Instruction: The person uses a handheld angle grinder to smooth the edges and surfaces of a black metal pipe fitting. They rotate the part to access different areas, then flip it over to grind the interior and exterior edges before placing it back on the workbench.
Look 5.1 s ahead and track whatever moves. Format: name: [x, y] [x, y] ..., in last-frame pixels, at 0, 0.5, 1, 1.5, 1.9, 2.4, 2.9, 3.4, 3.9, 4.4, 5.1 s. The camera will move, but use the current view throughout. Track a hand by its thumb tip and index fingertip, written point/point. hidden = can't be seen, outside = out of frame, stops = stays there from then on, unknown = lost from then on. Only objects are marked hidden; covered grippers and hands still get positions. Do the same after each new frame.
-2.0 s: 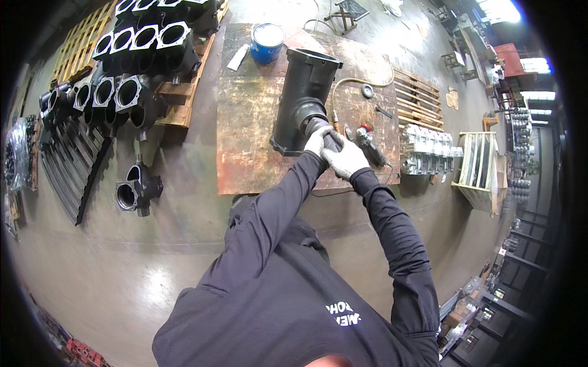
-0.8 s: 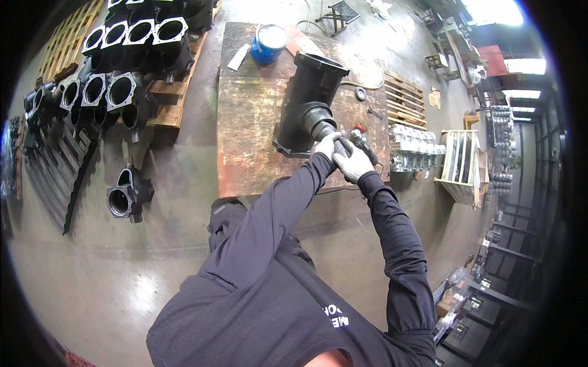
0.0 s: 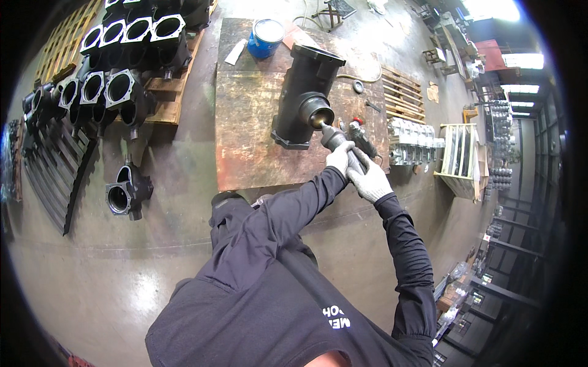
long gray straight die grinder: [346, 153] [336, 138] [337, 143] [343, 153] [334, 137] [339, 153] [337, 151] [331, 140] [339, 156] [334, 149] [338, 149]
left hand: [350, 142]/[353, 146] [337, 126]/[340, 129] [338, 130]/[341, 134] [343, 143]/[344, 146] [331, 126]/[335, 129] [340, 141]/[338, 144] [339, 140]/[338, 143] [331, 128]/[334, 133] [341, 145]/[340, 148] [334, 136]/[333, 140] [340, 137]/[340, 140]
right hand: [348, 171]/[355, 149] [333, 149]/[341, 132] [336, 156]/[344, 137] [343, 171]/[350, 151] [333, 146]/[339, 131] [342, 168]/[349, 147] [338, 165]/[346, 144] [329, 152]/[337, 133] [338, 173]/[347, 152] [332, 160]/[341, 142] [335, 162]/[346, 144]

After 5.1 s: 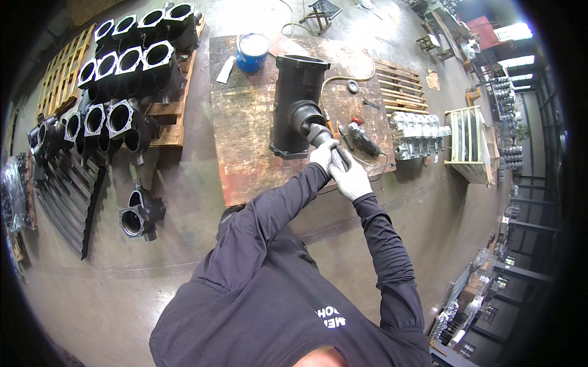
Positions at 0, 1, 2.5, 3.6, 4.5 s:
long gray straight die grinder: [334, 154] [326, 145] [327, 145] [327, 143] [341, 160]
left hand: [335, 142]/[336, 144] [330, 134]/[335, 140] [331, 134]/[338, 140] [330, 131]/[337, 139] [346, 148]/[346, 151]
right hand: [330, 168]/[340, 148] [324, 155]/[333, 141] [323, 153]/[334, 139] [324, 150]/[335, 139] [339, 173]/[349, 155]

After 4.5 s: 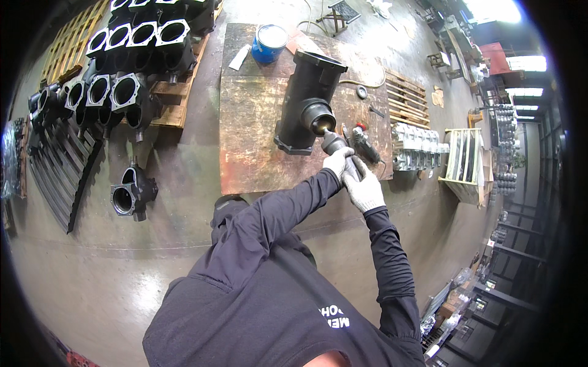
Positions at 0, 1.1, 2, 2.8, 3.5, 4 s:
long gray straight die grinder: [346, 161] [341, 147] [341, 147] [345, 154] [341, 151] [336, 142]
left hand: [351, 151]/[351, 154] [342, 133]/[350, 139] [342, 134]/[347, 140] [346, 141]/[348, 145] [342, 137]/[344, 140] [335, 129]/[344, 135]
right hand: [344, 175]/[355, 158] [339, 156]/[349, 142] [339, 157]/[347, 143] [344, 167]/[352, 150] [338, 160]/[346, 145] [333, 151]/[342, 139]

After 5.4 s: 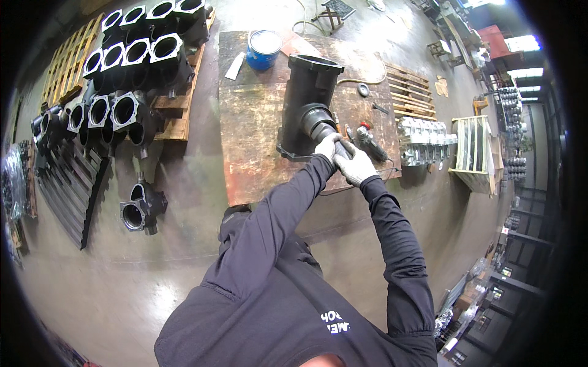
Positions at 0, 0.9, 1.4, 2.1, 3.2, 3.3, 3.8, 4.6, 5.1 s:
long gray straight die grinder: [339, 149] [348, 159] [340, 142] [344, 166] [347, 158] [348, 156] [334, 153] [356, 191] [384, 169]
left hand: [335, 136]/[343, 142] [353, 148]/[351, 153] [342, 137]/[340, 139] [350, 159]/[351, 164] [354, 148]/[352, 152] [355, 148]/[353, 151] [340, 140]/[343, 145] [366, 189]/[359, 192] [376, 179]/[364, 174]
right hand: [335, 158]/[343, 143] [349, 172]/[353, 154] [341, 152]/[343, 139] [342, 186]/[354, 169] [351, 169]/[355, 154] [349, 169]/[354, 152] [331, 162]/[341, 151] [350, 222]/[369, 199] [375, 195]/[384, 180]

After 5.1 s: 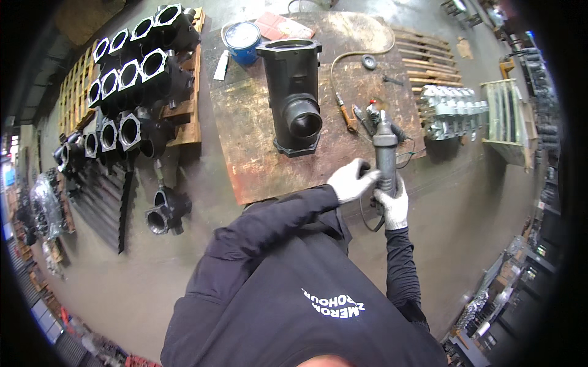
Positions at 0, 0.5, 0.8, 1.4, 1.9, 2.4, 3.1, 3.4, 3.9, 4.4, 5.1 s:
black metal pipe fitting: [294, 95] [294, 95] [294, 92] [293, 98] [296, 96] [271, 126] [268, 130] [278, 129] [271, 135] [263, 146] [249, 167]
long gray straight die grinder: [386, 161] [454, 108] [425, 85] [376, 81] [381, 79] stops
left hand: [376, 174]/[364, 168] [283, 79]/[263, 62] [296, 64]/[279, 53] [297, 68]/[277, 56] [305, 58]/[288, 52] [282, 85]/[257, 88] [246, 76]/[229, 94] [264, 68]/[244, 81] [258, 81]/[243, 92] [234, 104]/[223, 113] [189, 160]/[188, 166]
right hand: [377, 193]/[390, 172] [459, 129]/[465, 109] [432, 105]/[437, 87] [385, 96]/[386, 80] [382, 95]/[385, 89] [319, 156]/[306, 163] [334, 133]/[328, 154] [339, 139]/[332, 159] [338, 142]/[330, 158] [336, 147]/[326, 162] [329, 158]/[311, 161]

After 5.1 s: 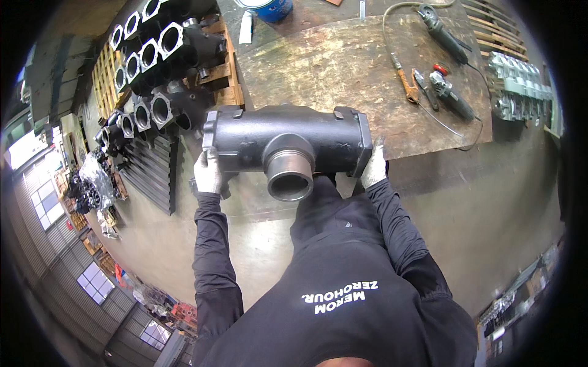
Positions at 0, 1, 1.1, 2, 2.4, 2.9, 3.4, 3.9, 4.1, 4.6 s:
black metal pipe fitting: [288, 142] [360, 143] [353, 134] [320, 103] [293, 88] [303, 91] [297, 91] stops
angle grinder with red wire brush: [451, 95] [451, 95] [451, 95] [451, 95] [451, 95] [451, 95] [445, 95] [457, 118] [467, 172] [380, 191]
left hand: [213, 147]/[215, 151] [289, 87]/[289, 100] [288, 86]/[285, 96] [278, 135]/[272, 124] [296, 173]/[303, 173] [289, 161]/[283, 152] [267, 164]/[258, 160] [261, 160]/[259, 160] [290, 183]/[286, 182] [373, 243]/[371, 211]
right hand: [381, 137]/[361, 137] [409, 174]/[408, 180] [396, 160]/[395, 167] [334, 85]/[350, 85] [265, 67]/[272, 48] [283, 70]/[287, 52] [453, 108]/[464, 92] [458, 134]/[464, 121] [461, 195]/[471, 177] [360, 216]/[379, 187]

